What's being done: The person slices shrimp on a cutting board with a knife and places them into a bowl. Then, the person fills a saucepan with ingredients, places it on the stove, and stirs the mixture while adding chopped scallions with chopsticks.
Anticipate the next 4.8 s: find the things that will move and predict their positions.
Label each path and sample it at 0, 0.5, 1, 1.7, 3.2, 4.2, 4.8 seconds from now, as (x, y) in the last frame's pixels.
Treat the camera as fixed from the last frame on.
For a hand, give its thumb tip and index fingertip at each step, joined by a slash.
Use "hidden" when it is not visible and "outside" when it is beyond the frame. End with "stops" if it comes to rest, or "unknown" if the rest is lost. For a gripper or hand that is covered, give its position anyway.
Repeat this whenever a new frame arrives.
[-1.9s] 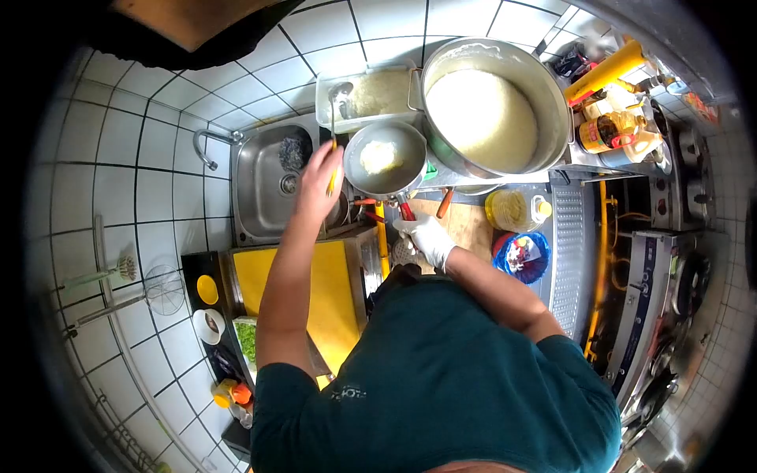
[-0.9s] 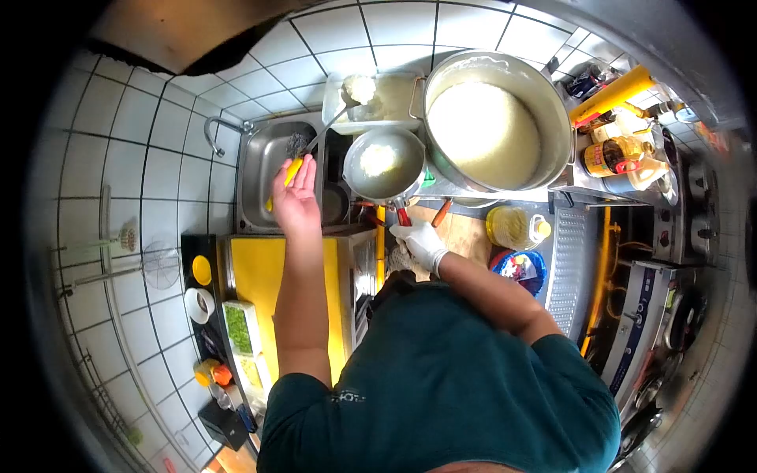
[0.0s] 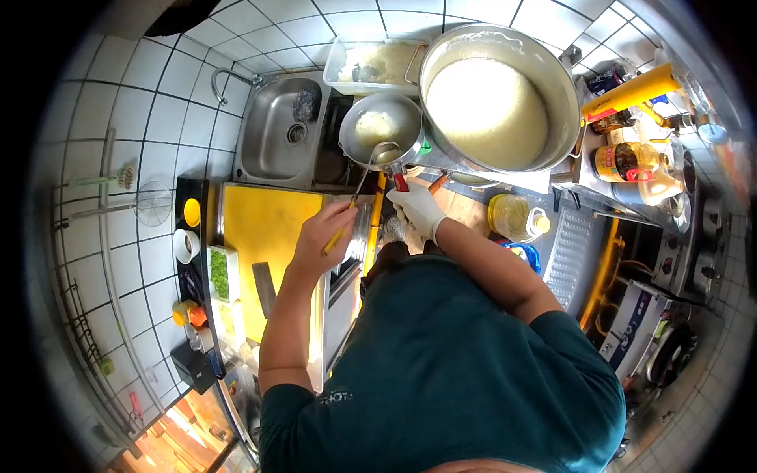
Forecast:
metal saucepan with red handle: (381, 131) (381, 131) (381, 130) (384, 129) (253, 410) (271, 414) (271, 414)
yellow-handled ladle: (357, 193) (353, 190) (318, 166) (354, 103) (266, 412) (280, 416) (280, 416)
long red and blue gas lighter: (135, 404) (135, 404) (135, 404) (135, 404) hidden (137, 416) (131, 421)
left hand: (352, 227)/(355, 212) (332, 224)/(336, 209) (286, 197)/(294, 186) (355, 122)/(354, 111) (290, 432)/(275, 430) (289, 424)/(278, 432) (331, 433)/(321, 439)
right hand: (391, 195)/(394, 201) (391, 191)/(396, 198) (391, 192)/(396, 196) (390, 192)/(394, 198) (283, 422)/(287, 419) (143, 418)/(132, 427) (136, 427)/(130, 429)

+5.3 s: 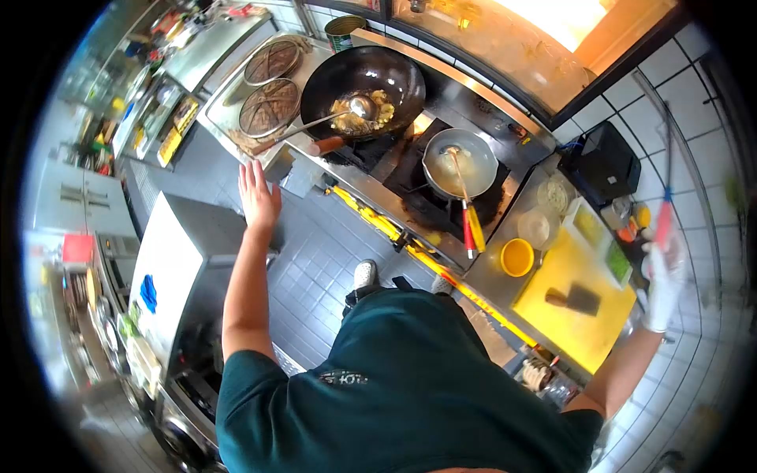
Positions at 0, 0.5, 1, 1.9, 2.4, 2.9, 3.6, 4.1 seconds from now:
long red and blue gas lighter: (666, 210) (404, 274) (400, 241) (424, 227) (430, 225) (430, 224) (638, 198) (705, 103)
long metal wok ladle with wooden handle: (310, 125) (332, 124) (316, 125) (316, 133) stops
left hand: (273, 185)/(257, 160) (290, 159)/(288, 150) (286, 156)/(284, 148) (404, 244)/(399, 240) (405, 233)/(409, 239) stops
right hand: (653, 245)/(665, 224) (428, 286)/(422, 283) (422, 250)/(412, 251) (435, 241)/(424, 247) (440, 237)/(428, 242) (443, 236)/(429, 240) (628, 213)/(648, 202) (700, 116)/(710, 112)

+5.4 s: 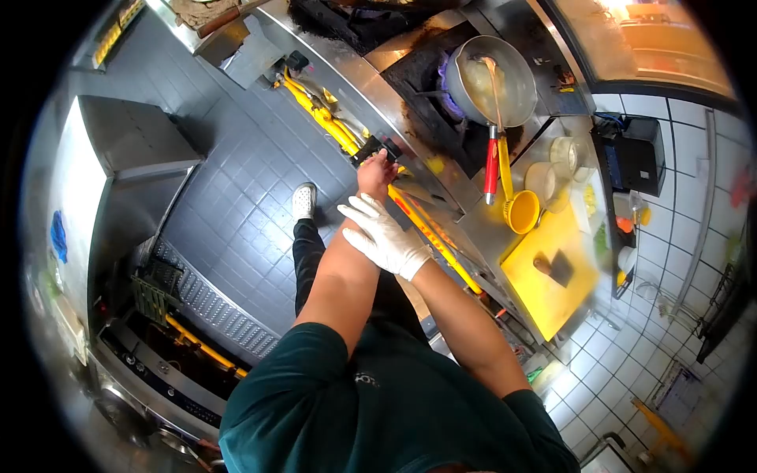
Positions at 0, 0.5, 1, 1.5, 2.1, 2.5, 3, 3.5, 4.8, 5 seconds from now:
yellow-handled ladle: (499, 124) (499, 124) (499, 124) (498, 113) (494, 142) (501, 117) (522, 146) (512, 134) (523, 131) (544, 169)
cleaver with wooden handle: (556, 268) (556, 268) (556, 268) (556, 268) (556, 268) (556, 268) (556, 268) (556, 268) (567, 299) (575, 308)
left hand: (383, 150)/(387, 153) (384, 149)/(383, 157) (376, 154)/(381, 159) (499, 182)/(500, 171) (470, 215)/(485, 210) (486, 171)/(500, 167) (506, 210)/(523, 204) (504, 196)/(523, 190) (531, 187)/(541, 175) (552, 235)/(561, 224)
right hand: (348, 234)/(346, 209) (349, 237)/(349, 211) (422, 230)/(412, 218) (507, 180)/(494, 166) (498, 200)/(492, 182) (495, 198)/(488, 181) (497, 201)/(490, 184) (527, 237)/(515, 229) (555, 333)/(548, 331) (565, 340)/(558, 339)

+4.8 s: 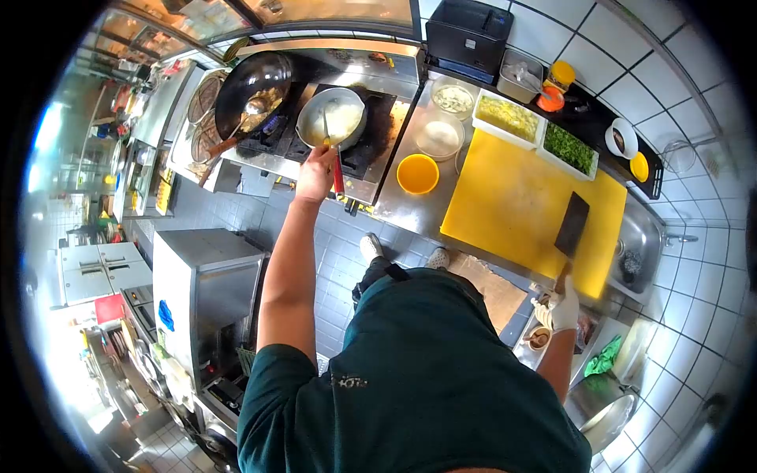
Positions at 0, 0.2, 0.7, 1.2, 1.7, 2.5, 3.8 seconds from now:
yellow-handled ladle: (326, 132) (314, 148) (325, 138) (335, 143) (323, 140) (309, 140) (307, 136)
cleaver with wooden handle: (571, 232) (582, 236) (602, 214) stops
left hand: (332, 161)/(334, 149) (321, 180)/(324, 169) (331, 166)/(335, 160) (345, 159)/(346, 155) (334, 160)/(336, 155) (315, 162)/(315, 157) (304, 172)/(307, 163)
right hand: (566, 279)/(556, 281) (579, 282)/(569, 283) (592, 253)/(591, 251) (599, 283)/(604, 279) (579, 314)/(585, 312) (544, 325)/(547, 323) (530, 334)/(533, 331)

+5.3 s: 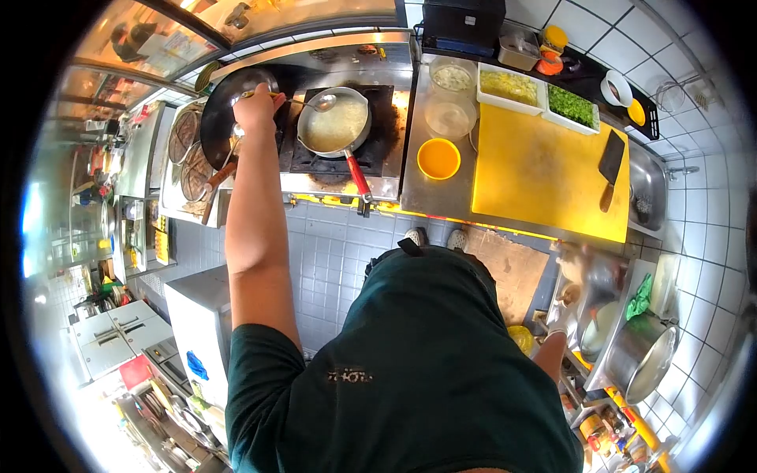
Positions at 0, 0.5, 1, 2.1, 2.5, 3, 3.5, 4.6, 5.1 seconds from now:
yellow-handled ladle: (290, 102) (271, 77) (330, 64) (693, 245) (684, 282) (685, 284) (693, 266) (338, 164) (336, 154)
left hand: (264, 85)/(269, 93) (252, 78)/(257, 79) (296, 84)/(305, 80) (683, 263)/(689, 265) (677, 289)/(679, 291) (690, 289)/(691, 289) (700, 255)/(699, 255) (346, 198)/(352, 189) (353, 187)/(353, 177)
right hand: (573, 302)/(571, 301) (571, 302)/(568, 301) (554, 314)/(554, 312) (537, 361)/(537, 359) (532, 384)/(527, 380) (521, 383)/(514, 380) (535, 375)/(529, 372) (543, 284)/(542, 282) (544, 286)/(543, 284)

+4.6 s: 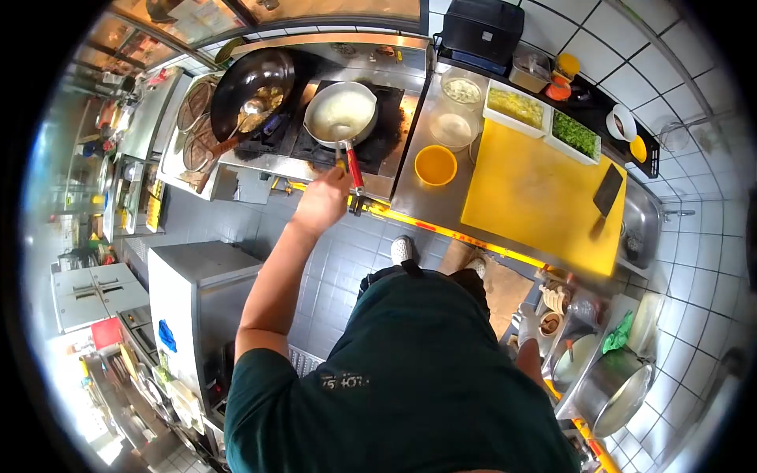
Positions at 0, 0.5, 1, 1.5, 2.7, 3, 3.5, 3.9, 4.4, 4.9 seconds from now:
long metal wok ladle with wooden handle: (225, 144) (225, 144) (225, 144) (225, 144) (212, 146) (208, 146) (198, 150) (180, 172) (189, 157) (199, 143)
left hand: (339, 186)/(346, 178) (348, 176)/(349, 166) (368, 183)/(365, 164) (344, 253)/(325, 232) (210, 184)/(203, 167) (217, 177)/(215, 165) (202, 175)/(206, 164) (177, 194)/(179, 182) (188, 184)/(193, 173) (200, 167)/(202, 153)
right hand: (522, 306)/(521, 304) (523, 307)/(522, 305) (578, 198)/(589, 186) (566, 114)/(571, 103) (512, 327)/(517, 329) (463, 356)/(466, 366) (461, 352)/(465, 361) (451, 358)/(453, 364) (449, 367)/(451, 373) (454, 354)/(457, 362)

